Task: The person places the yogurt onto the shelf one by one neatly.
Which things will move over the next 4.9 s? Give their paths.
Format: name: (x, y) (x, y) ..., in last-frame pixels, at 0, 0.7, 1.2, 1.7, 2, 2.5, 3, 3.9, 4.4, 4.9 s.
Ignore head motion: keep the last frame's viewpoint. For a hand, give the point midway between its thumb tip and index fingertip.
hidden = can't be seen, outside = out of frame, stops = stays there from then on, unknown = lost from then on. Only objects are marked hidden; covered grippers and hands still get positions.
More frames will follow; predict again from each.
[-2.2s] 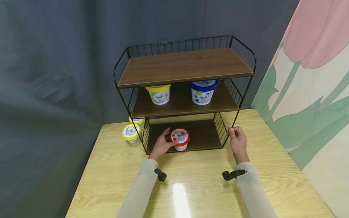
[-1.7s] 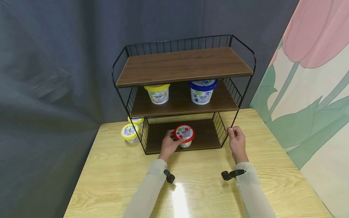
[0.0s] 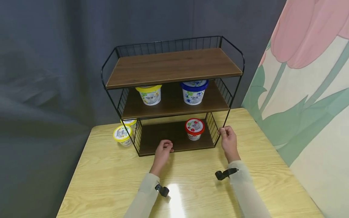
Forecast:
small yogurt cup with yellow lid: (123, 135) (123, 135) (123, 134) (123, 135) (122, 140) (122, 152) (132, 167) (154, 148) (156, 137) (158, 135)
left hand: (176, 143) (132, 150) (123, 135) (127, 135) (127, 139) (126, 151) (135, 167) (157, 148) (162, 137) (162, 134)

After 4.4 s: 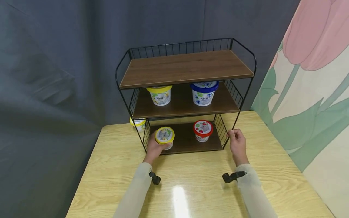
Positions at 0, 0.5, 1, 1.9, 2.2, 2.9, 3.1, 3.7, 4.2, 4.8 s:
small yogurt cup with yellow lid: (165, 137) (166, 135) (168, 134) (176, 133) (177, 133) (181, 131) stops
left hand: (170, 137) (170, 135) (172, 133) (180, 132) (180, 132) (183, 131) (183, 131) (184, 131) (181, 130) (172, 145)

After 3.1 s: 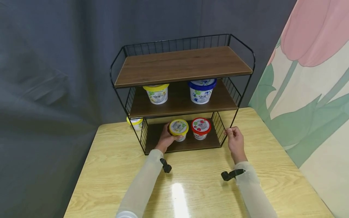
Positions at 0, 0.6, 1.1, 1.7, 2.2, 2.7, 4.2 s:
left hand: (181, 129) (182, 129) (179, 129) (170, 144) (156, 161) (140, 149) (138, 118)

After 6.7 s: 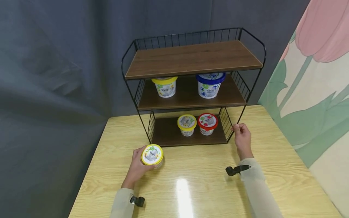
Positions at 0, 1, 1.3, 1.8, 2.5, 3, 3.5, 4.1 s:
small yogurt cup with yellow lid: (153, 156) (167, 152) (168, 152) (168, 151) (170, 133) (168, 127) (167, 126) (167, 124)
left hand: (155, 155) (170, 150) (172, 149) (171, 150) (173, 133) (170, 128) (169, 125) (169, 122)

